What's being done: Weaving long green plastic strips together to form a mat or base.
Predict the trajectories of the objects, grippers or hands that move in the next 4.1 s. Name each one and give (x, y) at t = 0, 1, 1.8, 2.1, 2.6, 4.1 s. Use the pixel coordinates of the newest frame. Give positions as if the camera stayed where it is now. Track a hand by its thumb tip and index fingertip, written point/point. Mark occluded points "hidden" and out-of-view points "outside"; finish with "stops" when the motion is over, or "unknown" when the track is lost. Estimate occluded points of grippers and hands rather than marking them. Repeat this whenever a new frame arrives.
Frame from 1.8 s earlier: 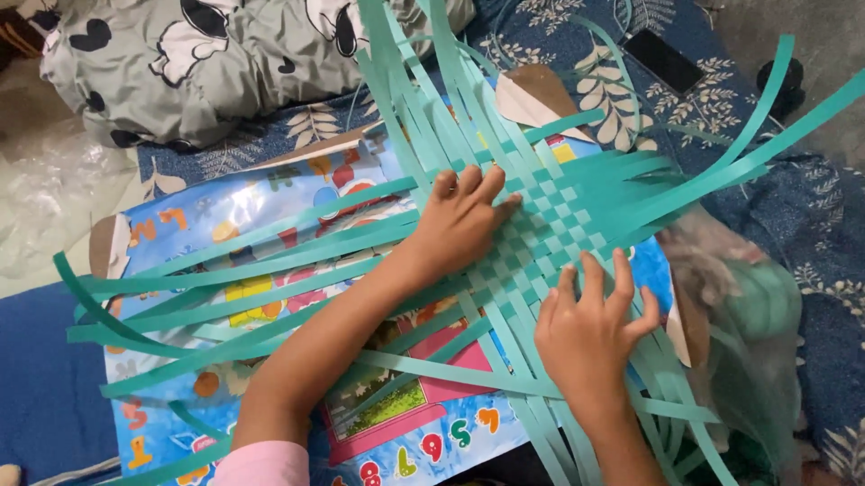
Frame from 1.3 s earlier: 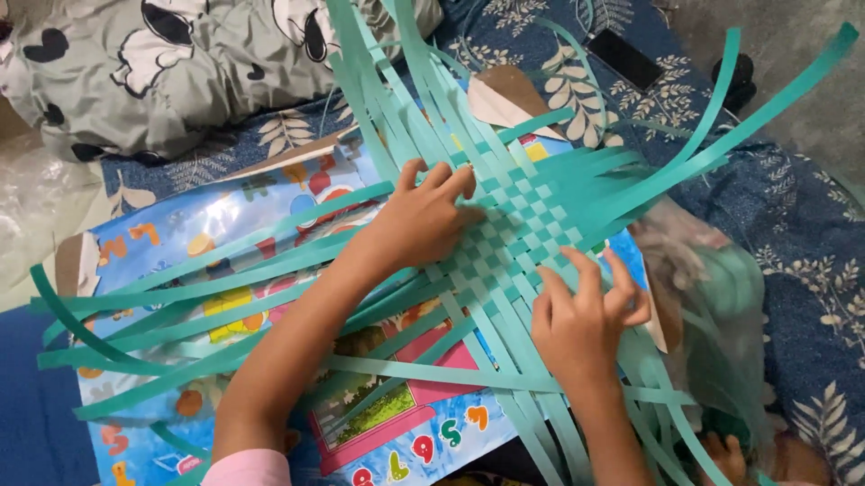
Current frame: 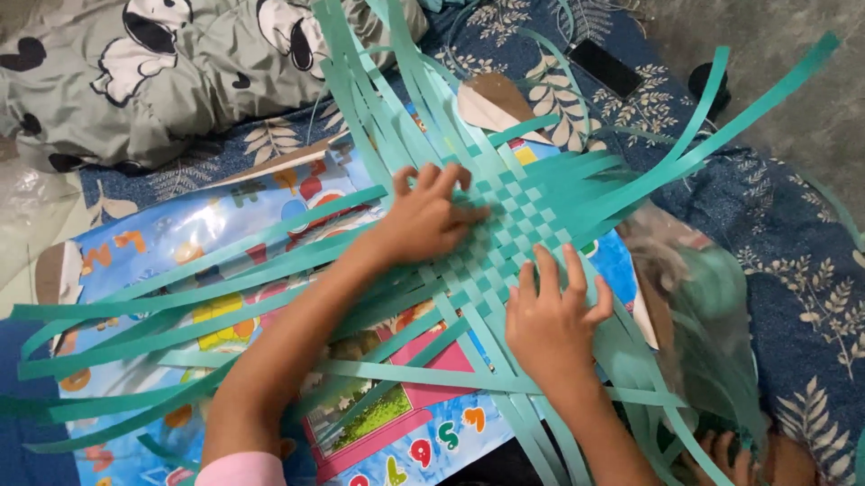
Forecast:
left hand: (466, 223)/(473, 220) (459, 208)/(453, 206) (458, 215)/(463, 207) (456, 213)/(460, 209) (455, 261)/(452, 253) (453, 231)/(465, 208)
right hand: (518, 281)/(530, 268) (516, 292)/(526, 272) (523, 277)/(530, 264) (519, 279)/(522, 265) (504, 307)/(507, 294) (527, 315)/(534, 295)

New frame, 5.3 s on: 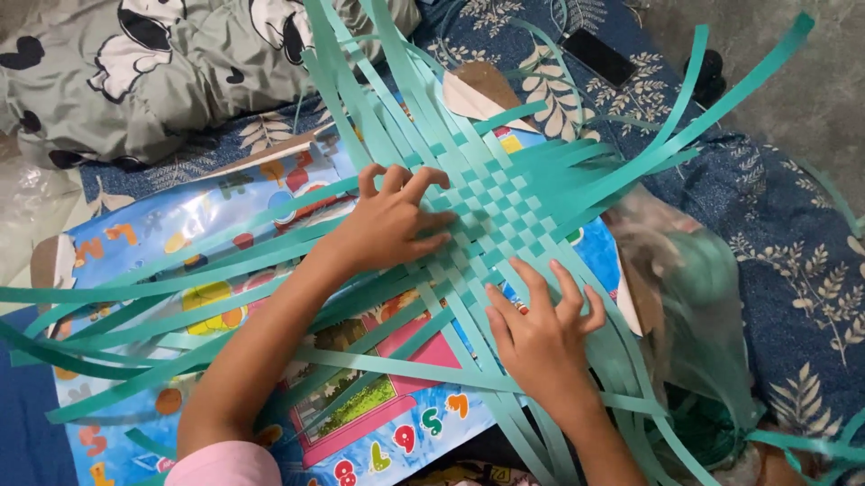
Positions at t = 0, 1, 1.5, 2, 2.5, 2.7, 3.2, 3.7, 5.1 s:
left hand: (442, 236)/(445, 220) (411, 225)/(452, 215) (450, 233)/(450, 207) (422, 230)/(426, 216) (406, 221)/(414, 200) (412, 215)/(419, 194) (412, 191)/(412, 173) (416, 186)/(413, 170) (407, 235)/(418, 225)
right hand: (495, 308)/(495, 291) (506, 317)/(515, 300) (501, 311)/(513, 294) (501, 330)/(513, 303) (489, 333)/(495, 313) (489, 331)/(494, 311) (492, 330)/(494, 309) (497, 323)/(507, 303) (481, 339)/(487, 323)

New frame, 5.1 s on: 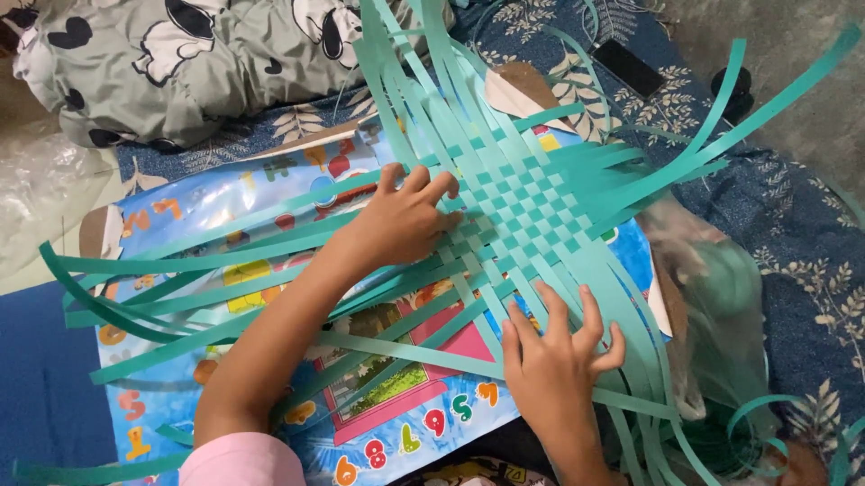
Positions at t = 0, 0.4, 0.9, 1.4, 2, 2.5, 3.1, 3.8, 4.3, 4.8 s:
left hand: (440, 223)/(451, 215) (447, 220)/(454, 213) (431, 219)/(454, 214) (428, 240)/(447, 239) (440, 237)/(444, 235) (427, 233)/(436, 223) (373, 242)/(420, 224) (410, 229)/(438, 211) (419, 239)/(429, 229) (414, 236)/(432, 221)
right hand: (510, 327)/(516, 312) (512, 323)/(521, 305) (507, 335)/(514, 310) (500, 341)/(506, 322) (501, 333)/(513, 315) (477, 342)/(482, 323) (482, 362)/(489, 340) (490, 362)/(499, 335) stops

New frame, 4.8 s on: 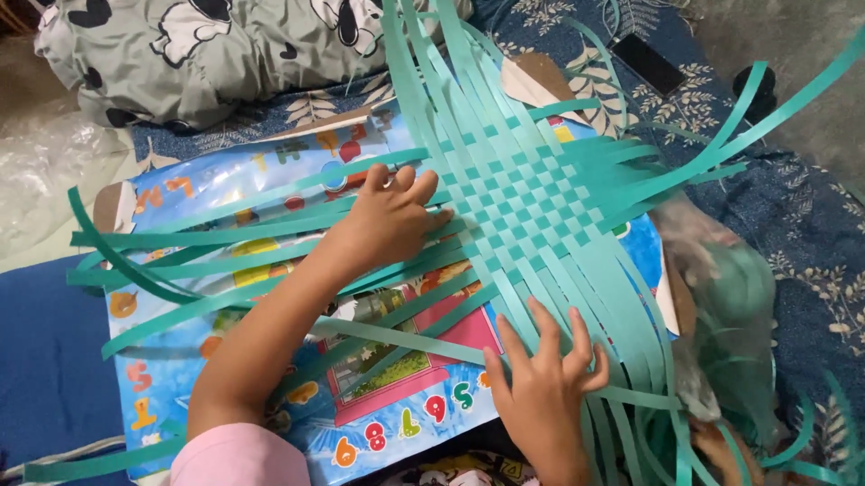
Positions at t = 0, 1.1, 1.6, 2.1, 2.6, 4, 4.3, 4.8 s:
woven green plastic strip mat: (522, 200) (517, 220) (517, 220) (517, 220) (522, 207) (505, 205) (506, 206) (506, 213)
loose light green plastic strip: (443, 348) (462, 469) outside (532, 480) (532, 439) (643, 272) (646, 270) (669, 260)
left hand: (424, 224)/(443, 209) (359, 474)/(370, 455) outside (488, 426)/(472, 399) (389, 177)/(393, 150) (325, 185)/(326, 195) (311, 208)/(309, 222) (322, 211)/(304, 203)
right hand: (489, 352)/(503, 326) outside outside (520, 474)/(536, 435) (523, 426)/(531, 394) (573, 121)/(571, 119) (567, 127)/(584, 125) (585, 126)/(598, 119)

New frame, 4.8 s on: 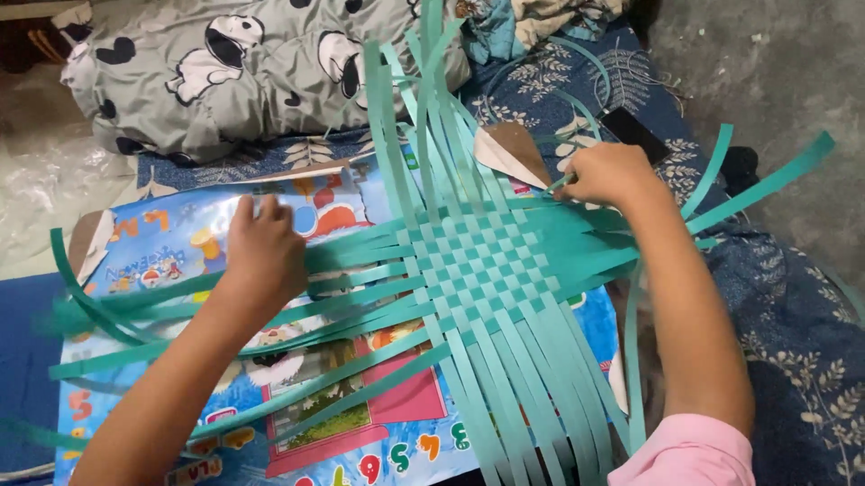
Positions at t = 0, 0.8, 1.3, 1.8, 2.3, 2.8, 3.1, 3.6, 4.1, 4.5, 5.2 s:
woven green plastic strip mat: (481, 270) (479, 264) (482, 261) (489, 266) (493, 268) (491, 269) (491, 270) (494, 272) (492, 270) (497, 262) (487, 268)
loose light green plastic strip: (631, 337) (645, 338) (631, 336) (631, 339) (638, 341) (640, 345) (641, 346) (640, 341) (642, 342) (646, 342) (644, 366)
left hand: (299, 256)/(285, 246) (343, 232)/(347, 235) (373, 227)/(370, 221) (504, 199)/(517, 194) (534, 208)/(535, 201) (532, 209)/(536, 200) (534, 210)/(537, 201) (530, 210)/(531, 202) (529, 206)/(531, 193) (540, 202)/(521, 159) (526, 185)/(543, 179)
right hand: (559, 196)/(574, 189) (545, 185)/(545, 175) (552, 190)/(547, 188) (561, 199)/(554, 194) (566, 202)/(560, 195) (573, 203)/(567, 196) (571, 202)/(562, 198) (578, 197)/(562, 200) (577, 204)/(565, 195) (575, 209)/(557, 204) (563, 233)/(577, 238)

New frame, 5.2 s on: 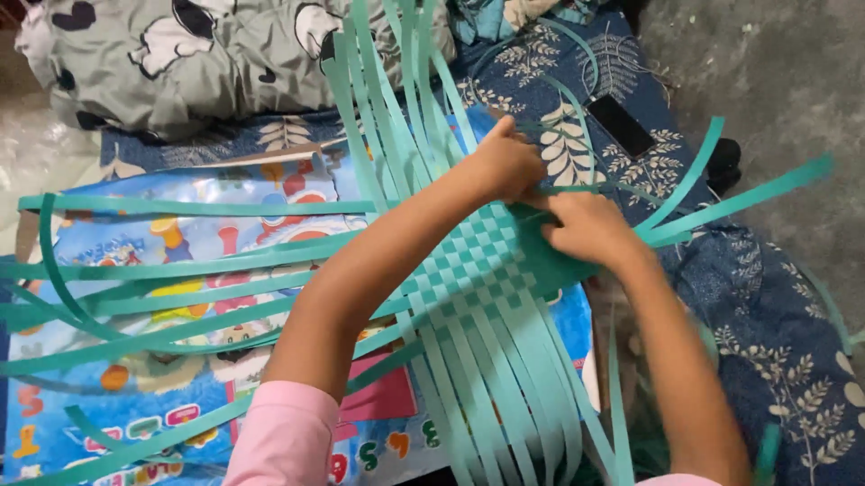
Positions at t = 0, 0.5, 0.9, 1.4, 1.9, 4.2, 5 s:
woven green plastic strip mat: (466, 263) (410, 330) (410, 330) (410, 330) (410, 330) (410, 330) (428, 279)
loose light green plastic strip: (615, 371) (531, 452) outside outside outside outside outside
left hand: (510, 181)/(527, 175) (463, 350)/(503, 334) (344, 464)/(343, 468) (214, 224)/(200, 194) (263, 420)/(268, 375) outside (335, 344)/(331, 319)
right hand: (543, 232)/(557, 238) (483, 269)/(479, 273) (340, 405)/(337, 392) outside outside (402, 445)/(392, 443) (369, 389)/(374, 420)

